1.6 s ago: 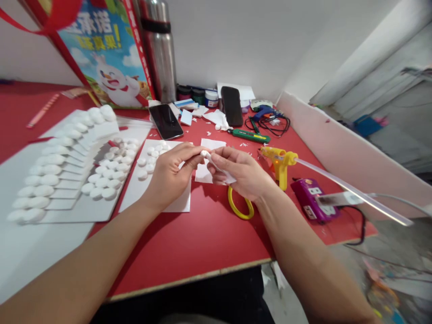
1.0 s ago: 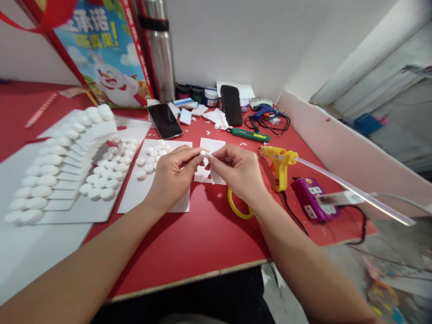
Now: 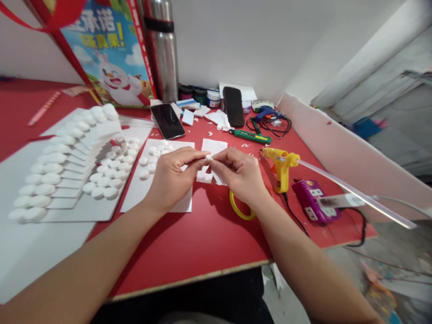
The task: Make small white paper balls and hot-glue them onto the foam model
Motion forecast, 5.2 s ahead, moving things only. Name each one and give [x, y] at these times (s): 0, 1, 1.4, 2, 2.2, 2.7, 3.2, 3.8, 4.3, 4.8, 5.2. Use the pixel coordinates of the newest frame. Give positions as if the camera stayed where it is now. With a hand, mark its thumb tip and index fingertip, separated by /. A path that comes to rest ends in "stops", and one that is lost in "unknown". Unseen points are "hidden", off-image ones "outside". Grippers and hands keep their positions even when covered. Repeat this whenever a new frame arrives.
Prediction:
right hand: [207, 160]/[211, 166] [208, 161]/[214, 166] [213, 150]/[213, 159] [217, 150]/[215, 160] [214, 156]/[218, 160] [210, 155]/[217, 162] [213, 157]/[214, 160] [213, 153]/[213, 163] [211, 158]/[214, 166] [211, 155]/[211, 163] [209, 155]/[211, 165]

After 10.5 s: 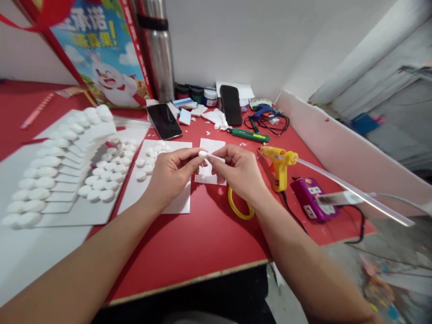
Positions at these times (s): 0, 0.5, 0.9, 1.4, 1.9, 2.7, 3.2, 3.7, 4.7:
small white rolled paper ball: [203, 154] [206, 154] [208, 160] [206, 156] [206, 156] [205, 153] [209, 156] [207, 158] [211, 160]
right hand: [204, 156]/[213, 162] [209, 158]/[211, 165] [210, 160]/[213, 165] [206, 159]/[211, 163] [215, 151]/[215, 157] [204, 158]/[214, 164] [212, 160]/[216, 167] [209, 162]/[209, 166] [216, 159]/[215, 160]

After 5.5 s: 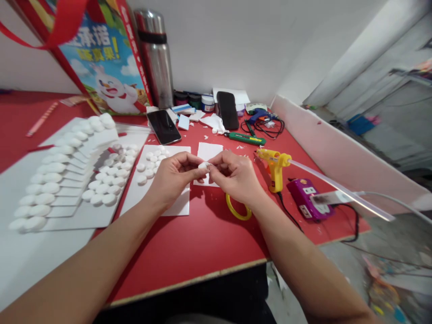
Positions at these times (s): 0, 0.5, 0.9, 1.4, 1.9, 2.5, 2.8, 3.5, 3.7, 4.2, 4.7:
small white rolled paper ball: [204, 167] [205, 165] [198, 163] [196, 163] [199, 162] [200, 162] [198, 158] [193, 153] [194, 154] stops
yellow hot glue gun: [275, 161] [275, 161] [275, 161] [275, 161] [275, 161] [276, 161] [283, 156] [241, 164] [241, 166] [235, 167] [234, 168]
left hand: [211, 171]/[204, 165] [207, 164]/[204, 164] [201, 160]/[204, 164] [198, 162]/[203, 169] [203, 162]/[199, 163] [205, 165]/[201, 165] [202, 162]/[199, 162] [199, 158]/[192, 156] stops
right hand: [208, 169]/[208, 170] [212, 162]/[213, 165] [213, 162]/[212, 159] [214, 160]/[211, 160] [233, 151]/[237, 163] [265, 171]/[273, 178] [270, 161]/[264, 164] [233, 174]/[226, 184] [231, 175]/[226, 186] [224, 176]/[223, 188] [223, 178]/[223, 189]

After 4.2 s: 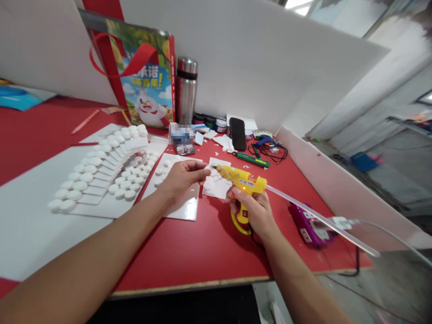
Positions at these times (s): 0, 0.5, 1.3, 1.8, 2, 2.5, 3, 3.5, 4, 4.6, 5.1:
small white rolled paper ball: [209, 168] [209, 168] [208, 169] [208, 169] [208, 169] [210, 170] [209, 170] [210, 170] [211, 171] [215, 173] [216, 174]
yellow hot glue gun: [244, 181] [243, 182] [243, 183] [245, 182] [243, 184] [247, 181] [242, 184] [241, 183] [260, 178] [274, 181] [275, 182]
left hand: [214, 171]/[209, 169] [215, 170]/[209, 169] [212, 169]/[207, 170] [212, 170]/[207, 170] [212, 170]/[206, 170] [214, 171]/[208, 171] [217, 173]/[211, 170] [217, 173]/[211, 170] [217, 173]/[210, 171] [217, 177]/[213, 174] [219, 177]/[216, 177]
right hand: [234, 188]/[230, 199] [232, 189]/[230, 200] [231, 190]/[231, 205] [233, 190]/[233, 204] [232, 191]/[232, 206] [234, 189]/[233, 203] [230, 191]/[232, 206] [230, 192]/[232, 206] [249, 181]/[244, 192] [262, 181]/[273, 197] [272, 204]/[279, 197]

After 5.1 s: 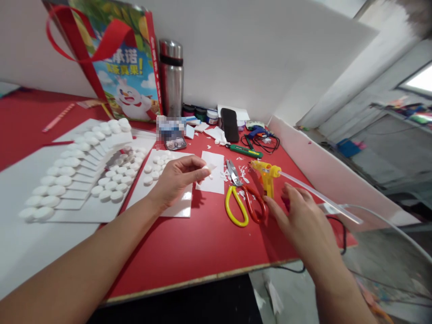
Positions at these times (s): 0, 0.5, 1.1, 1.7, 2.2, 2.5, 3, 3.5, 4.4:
left hand: [211, 171]/[208, 170] [209, 171]/[207, 167] [210, 174]/[206, 174] [212, 176]/[204, 177] [212, 174]/[202, 179] [211, 172]/[202, 177] [212, 176]/[204, 173] [211, 173]/[206, 168] [213, 174]/[219, 165]
right hand: [266, 193]/[273, 186] [218, 172]/[208, 165] [219, 176]/[204, 168] [215, 180]/[204, 171] [211, 181]/[205, 171] [211, 181]/[203, 167] [220, 181]/[206, 166] [223, 176]/[215, 160] [213, 174]/[219, 170]

